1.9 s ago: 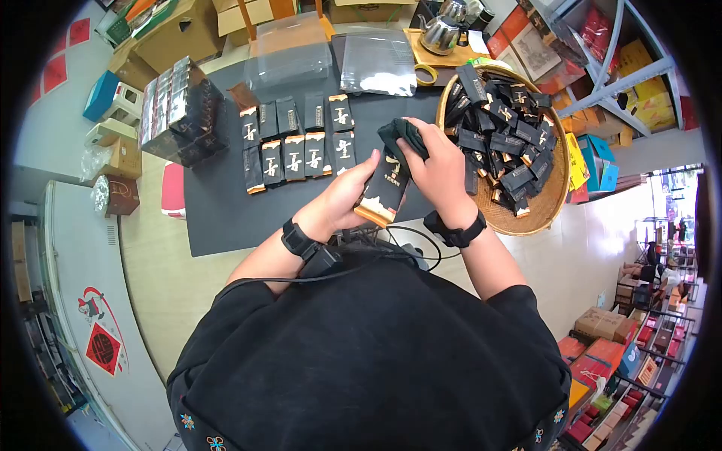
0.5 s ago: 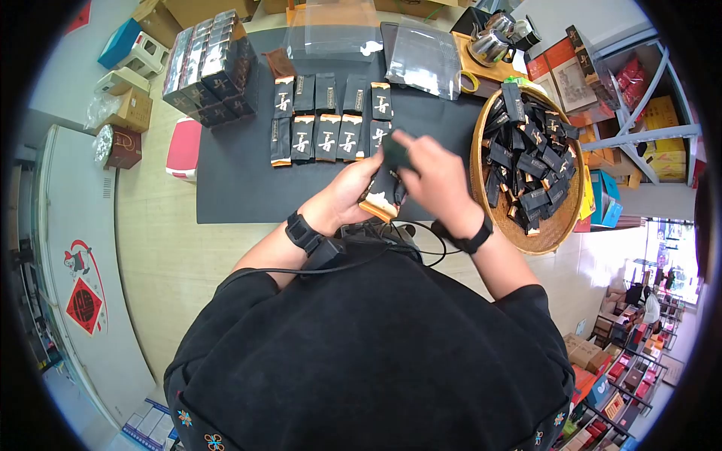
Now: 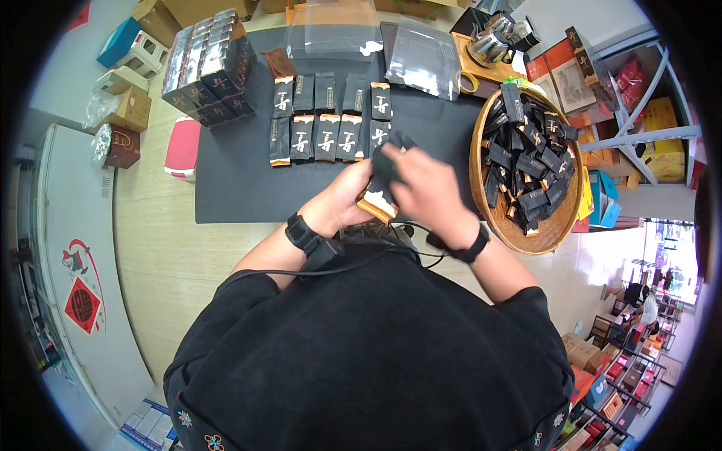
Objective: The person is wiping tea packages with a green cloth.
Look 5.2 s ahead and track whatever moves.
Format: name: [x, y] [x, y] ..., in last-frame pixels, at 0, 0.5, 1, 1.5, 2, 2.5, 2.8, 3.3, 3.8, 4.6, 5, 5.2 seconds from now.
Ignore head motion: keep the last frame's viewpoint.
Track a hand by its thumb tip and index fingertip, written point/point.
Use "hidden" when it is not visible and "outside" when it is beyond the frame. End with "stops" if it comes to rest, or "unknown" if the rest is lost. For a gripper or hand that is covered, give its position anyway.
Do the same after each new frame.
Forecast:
dark green cloth: [384, 167] [408, 168] [409, 162] [380, 171] [363, 188] [368, 151] [382, 136] [399, 138] [416, 140] [441, 181] [510, 212] [546, 242]
black and orange tea package: [385, 187] [378, 169] [376, 155] [378, 181] [373, 162] [365, 177] [378, 178] [391, 168] [344, 157] [279, 183] [278, 190] [278, 190]
left hand: [376, 147]/[400, 166] [381, 134]/[391, 149] [368, 141]/[379, 137] [363, 137]/[398, 149] [351, 136]/[390, 148] [345, 126]/[383, 125] [364, 141]/[394, 144] [376, 124]/[406, 126] [314, 129]/[355, 141] [289, 193]/[267, 171] [427, 148]/[416, 126] [545, 205]/[541, 184]
right hand: [394, 181]/[387, 150] [408, 162]/[407, 139] [406, 171]/[411, 145] [388, 186]/[380, 158] [383, 196]/[364, 170] [374, 172]/[370, 139] [386, 152]/[387, 123] [398, 156]/[403, 129] [414, 130]/[413, 122] [442, 170]/[440, 166] [518, 206]/[512, 197] [553, 237]/[550, 229]

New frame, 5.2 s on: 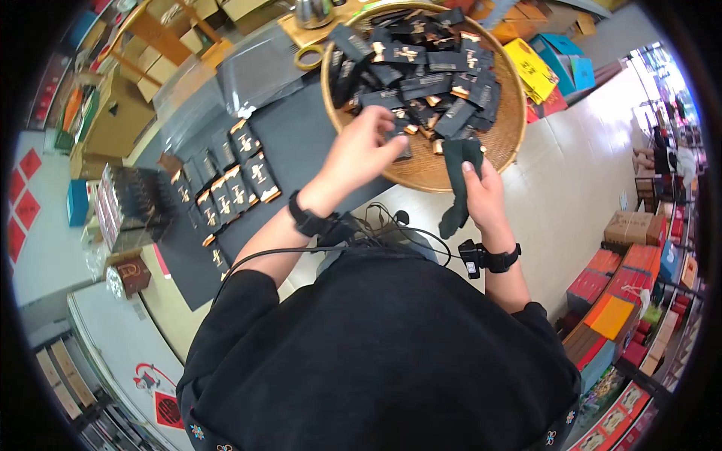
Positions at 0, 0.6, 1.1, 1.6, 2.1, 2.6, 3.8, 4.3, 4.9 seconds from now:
dark green cloth: [459, 176] [532, 204] [404, 123] [212, 242] [156, 244] [159, 216] [164, 251] [157, 235] [193, 219]
black and orange tea package: hidden [471, 102] [401, 153] [175, 251] [151, 277] [152, 277] [162, 292] [162, 285] [150, 278]
left hand: [404, 142]/[389, 119] [467, 114]/[450, 95] [371, 120]/[387, 101] [181, 218]/[201, 204] [154, 238]/[163, 222] [156, 245]/[162, 222] [153, 251]/[160, 229] [159, 251]/[162, 229] [169, 262]/[160, 248]
right hand: [464, 165]/[458, 154] [538, 197]/[534, 189] [399, 127]/[402, 101] [223, 247]/[203, 233] [164, 248]/[150, 239] [159, 222]/[154, 206] [173, 253]/[155, 246] [166, 244]/[153, 232] [182, 218]/[183, 200]

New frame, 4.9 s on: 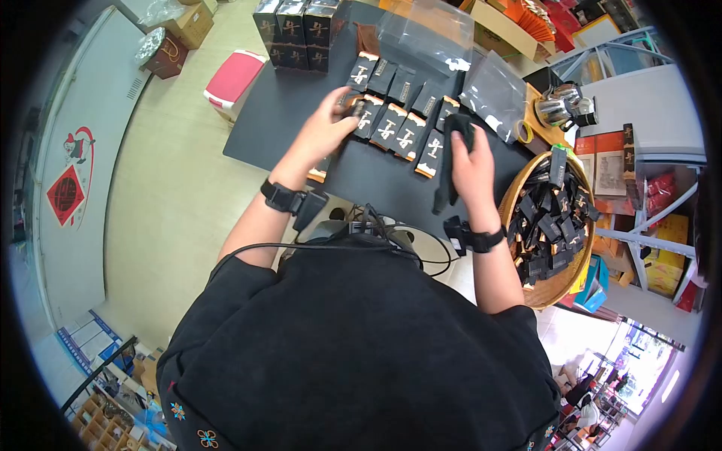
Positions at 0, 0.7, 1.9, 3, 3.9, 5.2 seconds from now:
dark green cloth: [453, 144] [492, 210] [534, 363] [506, 194] [511, 140] [476, 173]
black and orange tea package: [346, 107] [323, 156] hidden [320, 154] stops
black and orange tea package: hidden hidden [567, 285] [547, 205] [518, 193] [472, 178]
left hand: [358, 118]/[348, 92] [339, 148]/[322, 122] [546, 277]/[552, 256] [487, 161]/[501, 161] [481, 158]/[498, 154] [455, 138]/[474, 143]
right hand: [454, 133]/[461, 123] [499, 199]/[500, 191] [541, 363]/[542, 357] [502, 204]/[517, 179] [508, 148]/[515, 130] [473, 181]/[484, 161]

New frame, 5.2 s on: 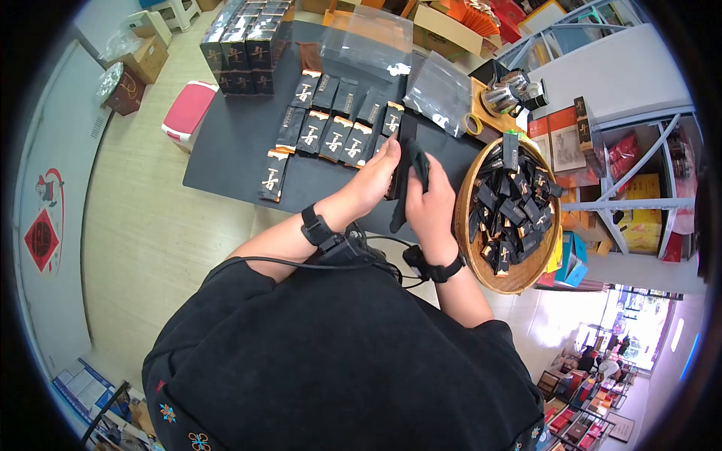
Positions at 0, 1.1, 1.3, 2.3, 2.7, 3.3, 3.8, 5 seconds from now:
dark green cloth: [415, 165] [423, 147] [428, 163] [514, 246] [524, 292] [519, 348] [544, 241] [401, 130]
black and orange tea package: [399, 165] [405, 174] [408, 196] [303, 178] stops
black and orange tea package: hidden hidden hidden hidden hidden [522, 215] [516, 228] [417, 115]
left hand: [389, 136]/[411, 138] [402, 152]/[423, 155] [415, 160]/[436, 165] [335, 170]/[321, 159] [505, 221]/[507, 209] [514, 221]/[524, 212] [520, 222]/[529, 209] [389, 106]/[424, 118]
right hand: [413, 173]/[422, 152] [412, 158]/[424, 142] [421, 171]/[434, 156] [519, 239]/[518, 231] [530, 291]/[531, 281] [526, 348]/[525, 343] [545, 242]/[552, 235] [397, 150]/[411, 124]

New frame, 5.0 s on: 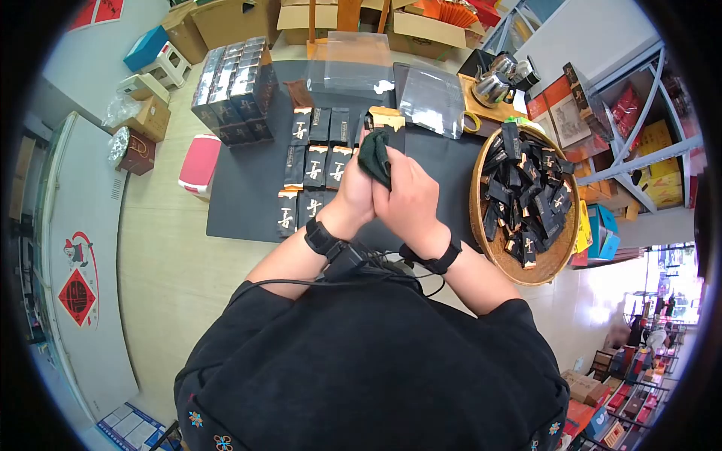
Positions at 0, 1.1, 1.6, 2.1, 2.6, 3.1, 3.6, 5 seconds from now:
dark green cloth: [375, 157] [415, 121] [405, 128] [417, 176] [427, 184] [406, 177] [397, 152] [429, 172]
black and orange tea package: [388, 138] [395, 169] [390, 173] [392, 185] [393, 189] [387, 191] [390, 195] [339, 176]
left hand: [361, 136]/[396, 139] [373, 141]/[407, 134] [377, 149]/[399, 137] [390, 157]/[406, 143] [394, 164]/[395, 153] [351, 150]/[390, 142] [370, 153]/[400, 144] [347, 182]/[333, 164]
right hand: [377, 176]/[381, 149] [408, 140]/[419, 123] [400, 147]/[406, 121] [416, 173]/[425, 155] [423, 186]/[431, 171] [406, 186]/[415, 166] [395, 167]/[401, 138] [428, 169]/[426, 155]

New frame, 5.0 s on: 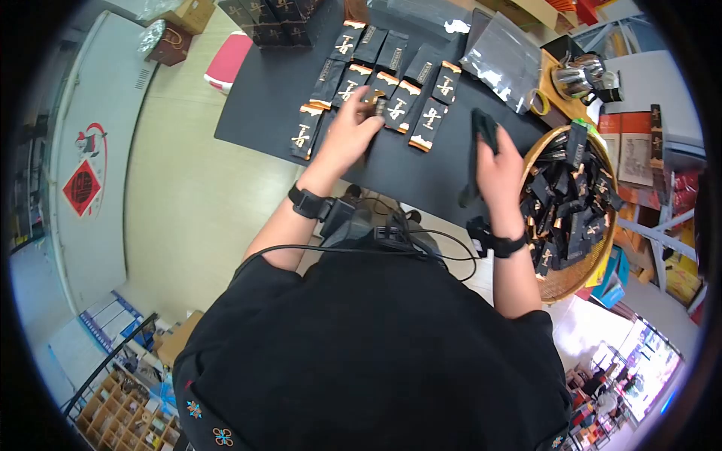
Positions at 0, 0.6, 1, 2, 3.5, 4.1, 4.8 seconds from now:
dark green cloth: [482, 142] [530, 207] [544, 260] [527, 361] [455, 105] [435, 68] [471, 139]
black and orange tea package: [372, 107] [338, 127] [334, 137] stops
black and orange tea package: hidden hidden hidden [550, 276] [427, 140] [414, 126] [426, 140]
left hand: [379, 118]/[369, 92] [356, 136]/[337, 120] [478, 161]/[468, 158] [544, 275]/[555, 276] [416, 88]/[441, 54] [406, 82]/[435, 60] [420, 87]/[435, 87]
right hand: [482, 139]/[485, 120] [535, 203]/[536, 191] [561, 262]/[549, 248] [536, 360]/[535, 354] [450, 130]/[474, 89] [432, 87]/[447, 45] [463, 144]/[477, 114]

